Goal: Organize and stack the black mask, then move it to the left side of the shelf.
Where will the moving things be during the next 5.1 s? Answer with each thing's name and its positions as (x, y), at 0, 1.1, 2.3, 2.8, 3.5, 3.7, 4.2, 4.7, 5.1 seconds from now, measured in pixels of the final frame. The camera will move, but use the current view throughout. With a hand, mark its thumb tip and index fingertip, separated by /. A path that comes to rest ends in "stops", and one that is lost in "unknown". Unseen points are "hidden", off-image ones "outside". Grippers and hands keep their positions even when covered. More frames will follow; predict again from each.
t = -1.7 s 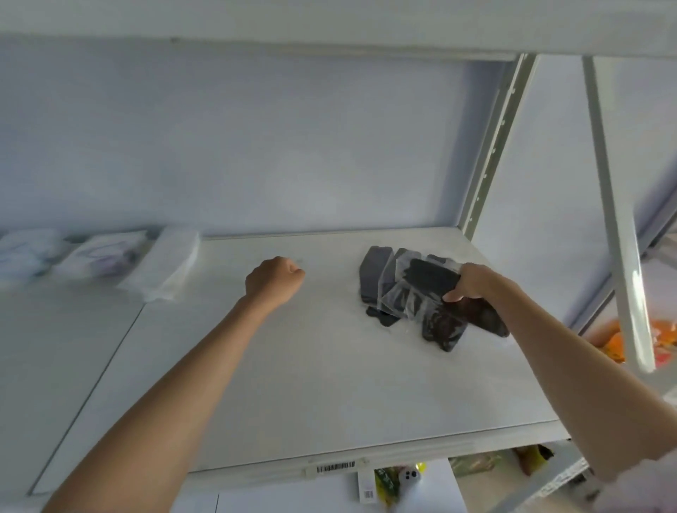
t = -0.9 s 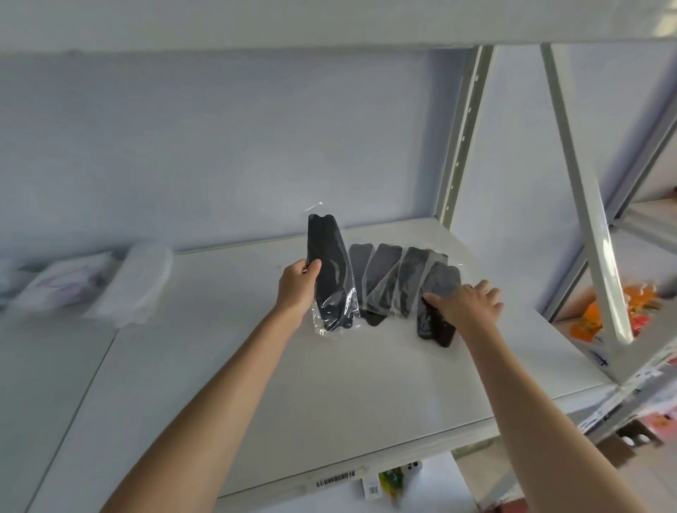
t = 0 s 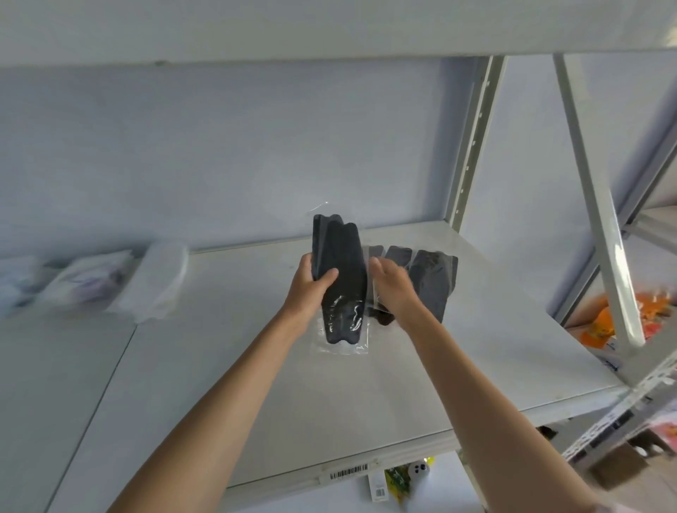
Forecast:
black wrapped mask: (344, 281) (317, 279) hidden hidden hidden hidden hidden hidden hidden
black wrapped mask: (427, 282) (352, 269) (318, 278) hidden hidden hidden hidden hidden hidden
black wrapped mask: hidden (430, 283) (355, 274) (318, 278) (323, 270) hidden hidden hidden hidden
black wrapped mask: hidden hidden (422, 279) (416, 281) (367, 264) (335, 275) (316, 271) (322, 272) hidden
black wrapped mask: hidden hidden hidden (393, 275) (393, 275) (393, 275) (396, 275) (384, 250) (330, 268)
left hand: (334, 268)/(327, 256) (309, 259)/(310, 256) (310, 256)/(308, 257) (299, 262)/(294, 263) (308, 252)/(306, 255) (307, 248)/(311, 255) (298, 256)/(292, 256) (301, 255)/(299, 256) (313, 258)/(307, 259)
right hand: (374, 260)/(367, 275) (366, 270)/(366, 265) (351, 285)/(370, 269) (410, 279)/(452, 284) (366, 272)/(369, 261) (339, 280)/(338, 272) (385, 283)/(424, 274) (384, 262)/(386, 257) (325, 279)/(341, 274)

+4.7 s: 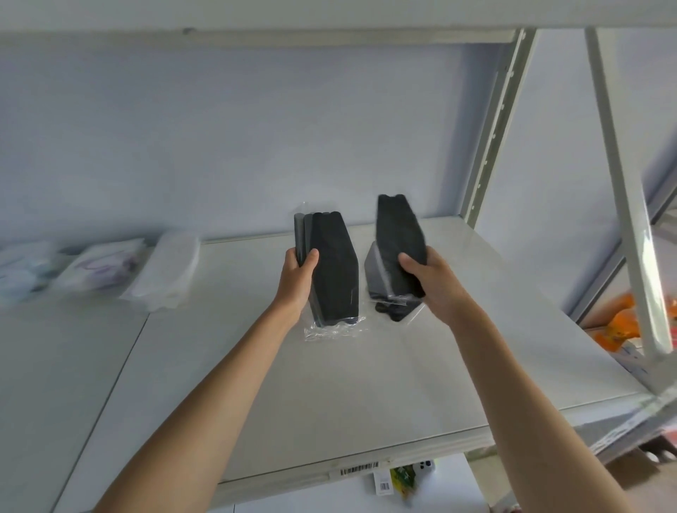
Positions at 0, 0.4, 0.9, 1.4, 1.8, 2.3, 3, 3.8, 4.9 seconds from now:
black wrapped mask: (400, 245) (344, 263) (321, 263) hidden hidden hidden hidden hidden hidden
black wrapped mask: (376, 272) (376, 272) (386, 267) (339, 250) (310, 265) (292, 269) hidden hidden hidden
black wrapped mask: hidden (410, 261) (410, 261) (410, 261) (397, 268) (397, 252) (303, 269) hidden hidden
black wrapped mask: hidden (416, 287) (416, 287) (416, 287) (416, 287) (416, 287) (402, 275) (312, 277) (272, 247)
left hand: (314, 249)/(311, 250) (327, 252)/(320, 253) (306, 254)/(299, 254) (304, 243)/(303, 250) (303, 256)/(291, 257) (292, 259)/(280, 260) (298, 261)/(283, 261) (295, 255)/(287, 258) (269, 252)/(268, 248)
right hand: (399, 258)/(401, 252) (338, 273)/(354, 269) (387, 278)/(423, 273) (356, 265)/(363, 264) (390, 263)/(422, 268) (396, 268)/(412, 263) (387, 269)/(412, 267) (309, 293)/(331, 259) (290, 288)/(297, 270)

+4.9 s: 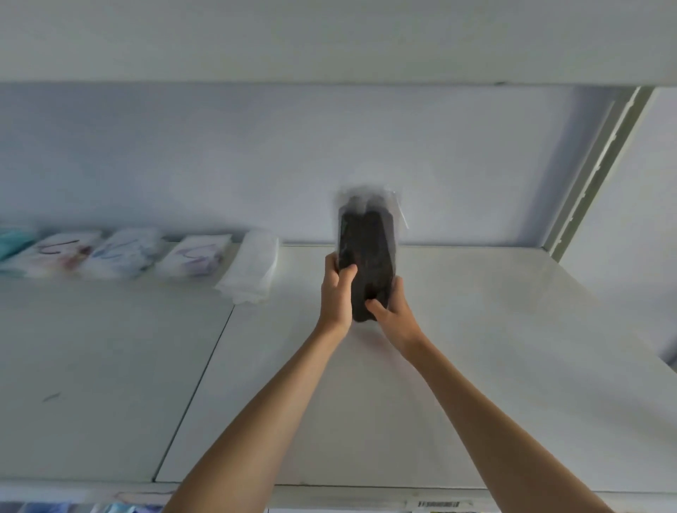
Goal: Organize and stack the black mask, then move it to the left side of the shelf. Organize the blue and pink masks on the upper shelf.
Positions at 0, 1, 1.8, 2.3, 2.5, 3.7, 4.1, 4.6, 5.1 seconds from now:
black wrapped mask: (367, 260) (310, 270) (312, 275) stops
left hand: (359, 264)/(355, 259) (293, 248)/(288, 265) (196, 276)/(210, 279) unknown
right hand: (369, 301)/(377, 284) (311, 270)/(333, 274) (297, 298)/(304, 266) unknown

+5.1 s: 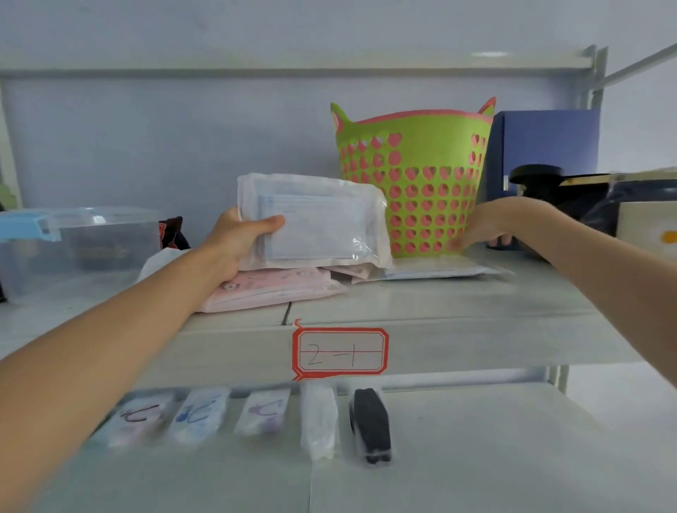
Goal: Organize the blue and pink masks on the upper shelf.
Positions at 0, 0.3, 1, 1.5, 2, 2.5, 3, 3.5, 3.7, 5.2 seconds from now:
pack of blue masks: (314, 225) (315, 226) (273, 219) hidden hidden hidden hidden hidden hidden hidden
pack of blue masks: (434, 269) (433, 270) (377, 200) (331, 215) (335, 209) (340, 227) (373, 190) (373, 208) (377, 207) hidden
pack of blue masks: (164, 264) (164, 264) (164, 264) (164, 264) (164, 264) (164, 264) (164, 264) (225, 258) (221, 251) (353, 221)
left hand: (286, 219)/(274, 208) (287, 219)/(273, 210) (276, 212)/(266, 210) (286, 194)/(276, 193) (285, 193)/(277, 178) (297, 212)/(303, 201) (255, 182)/(252, 191) (248, 264)/(227, 239) (249, 247)/(227, 217) (326, 203)/(270, 144)
right hand: (443, 246)/(470, 227) (443, 265)/(476, 258) (407, 189)/(415, 188) (355, 211)/(378, 202) (374, 220)/(358, 197) (367, 245)/(356, 214) (394, 201)/(397, 180) (394, 217)/(395, 202) (392, 216)/(398, 201) (379, 234)/(374, 211)

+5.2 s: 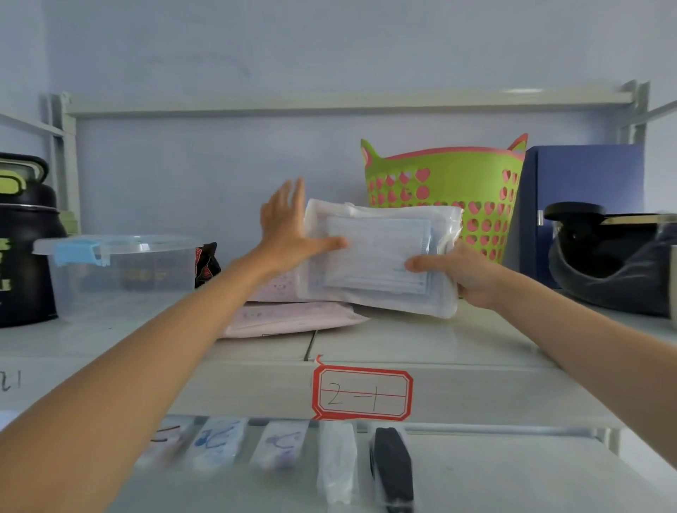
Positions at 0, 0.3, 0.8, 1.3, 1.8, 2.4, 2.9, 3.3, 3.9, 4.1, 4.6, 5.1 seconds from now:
pack of blue masks: (379, 257) (393, 228) (394, 261) (495, 243) (520, 282) (530, 311) (548, 315) (512, 306) stops
pack of pink patterned masks: (286, 319) (286, 319) (286, 319) (286, 319) (286, 319) (286, 319) (286, 319) (286, 319) (277, 304) (278, 268) (252, 216) (258, 245)
pack of pink patterned masks: (395, 297) (395, 297) (395, 297) (395, 297) (395, 297) (395, 297) (395, 297) (395, 297) (395, 297) (395, 297) (335, 290) (300, 216)
left hand: (352, 236)/(302, 178) (345, 225)/(347, 217) (355, 268)/(355, 240) (448, 237)/(434, 242) (483, 262)/(433, 257) (496, 307)/(475, 294) (454, 279)/(438, 281) (298, 267)/(273, 273) (279, 304)/(256, 285) (268, 244)/(234, 206) (228, 205)/(213, 200) (228, 229)/(217, 221)
right hand: (404, 269)/(399, 245) (424, 252)/(415, 225) (430, 280)/(419, 257) (523, 230)/(537, 242) (552, 265)/(548, 236) (563, 290)/(558, 279) (567, 265)/(590, 297) (405, 249)/(413, 255) (320, 295)/(336, 290) (328, 257)/(341, 252) (337, 296)/(356, 264) (351, 223)/(354, 225)

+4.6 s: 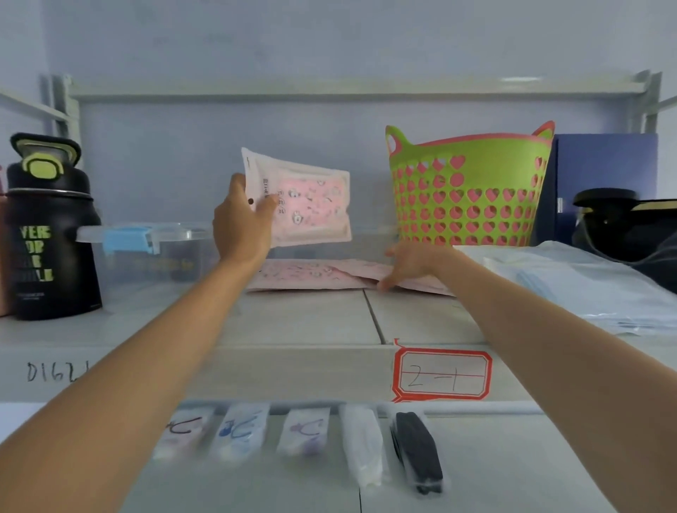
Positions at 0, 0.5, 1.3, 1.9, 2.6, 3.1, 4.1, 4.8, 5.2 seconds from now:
pack of pink patterned masks: (299, 203) (299, 233) (300, 197) hidden hidden hidden hidden hidden hidden
pack of pink patterned masks: (394, 276) (365, 202) (331, 234) (327, 252) (284, 215) (301, 210) (312, 252) hidden hidden
pack of pink patterned masks: (307, 275) (307, 275) (307, 275) (312, 275) (317, 275) (342, 275) (416, 206) (340, 262) (329, 241)
left hand: (272, 192)/(254, 187) (267, 217)/(253, 209) (289, 237)/(279, 217) (311, 257)/(301, 241) (281, 216)/(252, 204) (283, 220)/(259, 210) (296, 260)/(291, 250) (303, 264)/(295, 242) (292, 244)/(284, 223)
right hand: (374, 284)/(388, 252) (390, 210)/(390, 212) (365, 231)/(370, 243) (359, 246)/(361, 254) (356, 271)/(369, 266) (389, 244)/(411, 243) (384, 145)/(387, 133) (336, 192)/(351, 195) (362, 238)/(360, 245)

